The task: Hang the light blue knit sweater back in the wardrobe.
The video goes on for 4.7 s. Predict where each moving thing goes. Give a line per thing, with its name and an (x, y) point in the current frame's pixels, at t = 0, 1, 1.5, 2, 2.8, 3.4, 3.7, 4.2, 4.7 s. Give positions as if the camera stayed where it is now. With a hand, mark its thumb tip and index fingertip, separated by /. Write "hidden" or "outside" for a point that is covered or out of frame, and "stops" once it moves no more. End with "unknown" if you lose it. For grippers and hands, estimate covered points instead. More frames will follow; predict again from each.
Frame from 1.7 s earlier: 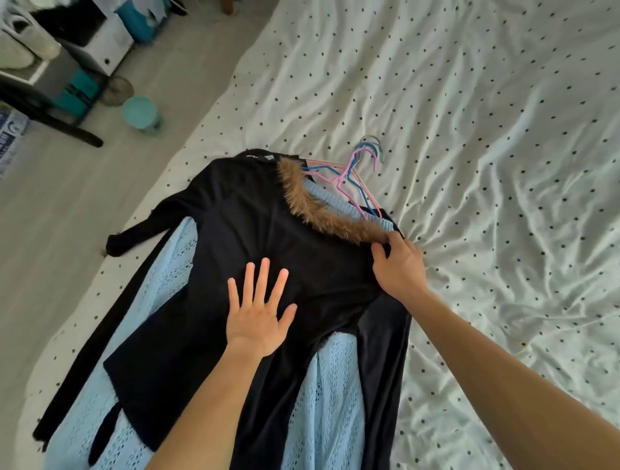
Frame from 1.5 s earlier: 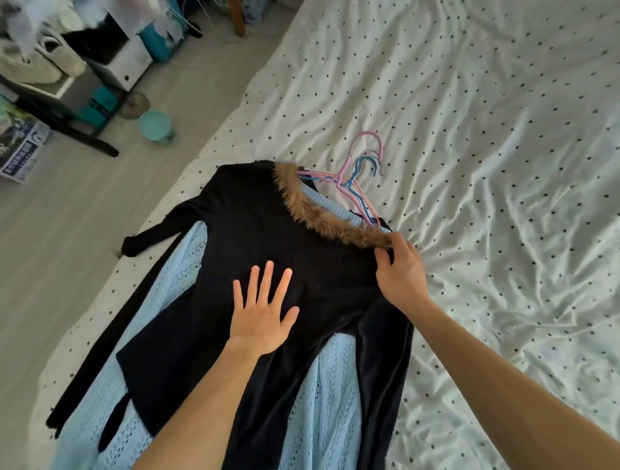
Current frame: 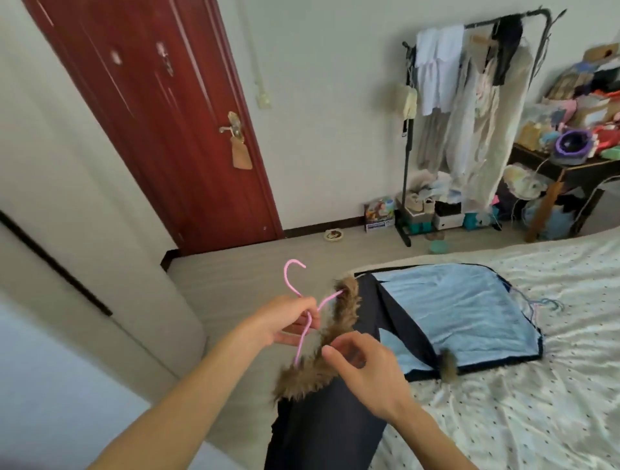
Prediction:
black fur-collared top on pink hanger: (329, 417) outside outside outside outside outside outside outside outside
left hand: (315, 317)/(319, 322) outside outside outside outside outside outside outside outside
right hand: (325, 350)/(332, 353) outside outside outside outside outside outside outside outside

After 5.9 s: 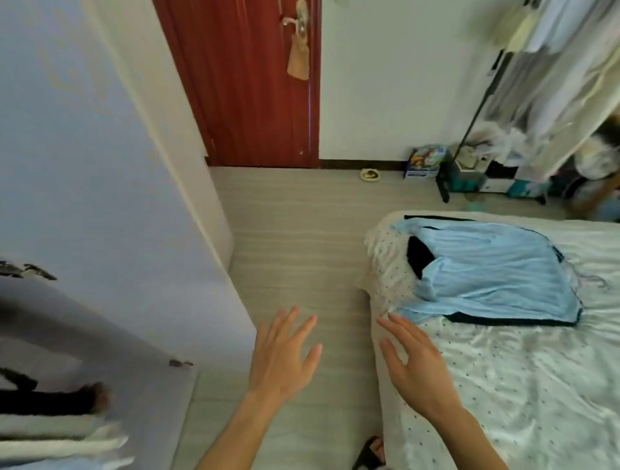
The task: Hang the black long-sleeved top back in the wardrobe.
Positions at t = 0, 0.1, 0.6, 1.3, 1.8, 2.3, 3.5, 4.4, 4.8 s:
light blue knit sweater on blue hanger: (494, 273) (494, 273) (494, 273) (494, 273) (494, 273) (489, 262) outside (523, 257) (394, 284)
left hand: (318, 347)/(313, 324) (352, 329)/(344, 312) (522, 269)/(518, 249) (576, 238)/(568, 235) (522, 282)/(524, 270) (513, 286)/(517, 273) outside outside (415, 206)/(418, 202)
right hand: (381, 344)/(376, 321) (417, 336)/(412, 315) outside outside (567, 314)/(581, 319) (578, 305)/(572, 309) outside outside (433, 298)/(429, 301)

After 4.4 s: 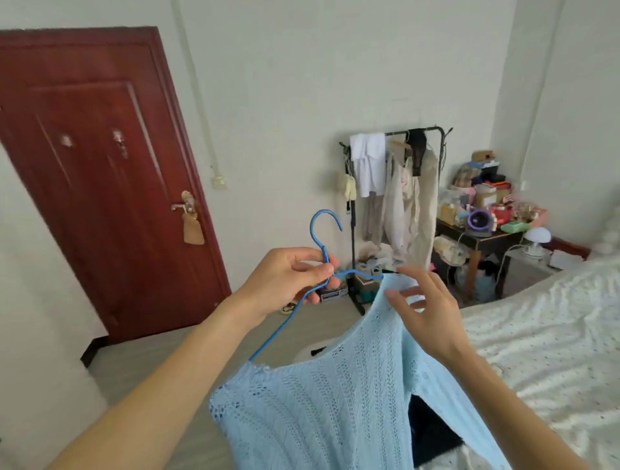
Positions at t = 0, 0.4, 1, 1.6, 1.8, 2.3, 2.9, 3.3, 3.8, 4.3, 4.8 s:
light blue knit sweater on blue hanger: (334, 412) outside outside outside outside outside outside outside outside outside outside
left hand: (332, 267)/(337, 268) (160, 428)/(161, 422) outside outside outside unknown
right hand: (389, 292)/(394, 270) outside outside outside outside outside outside outside outside unknown

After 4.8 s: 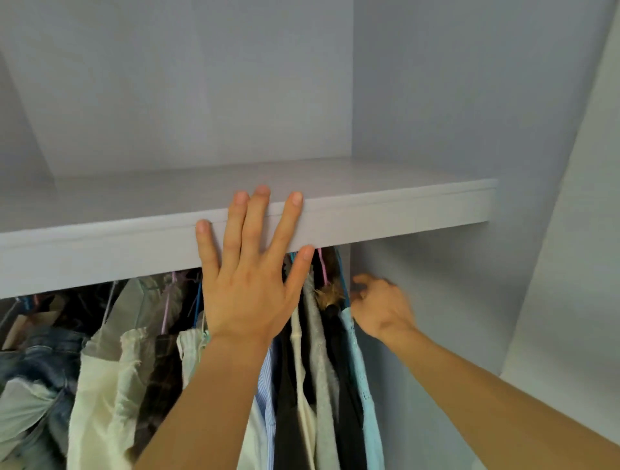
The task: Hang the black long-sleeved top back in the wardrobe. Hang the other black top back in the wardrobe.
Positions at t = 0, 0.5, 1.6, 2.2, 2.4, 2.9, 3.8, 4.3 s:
left hand: (301, 246)/(285, 195) (328, 268)/(295, 203) unknown
right hand: (355, 292)/(353, 276) outside/(570, 447) unknown

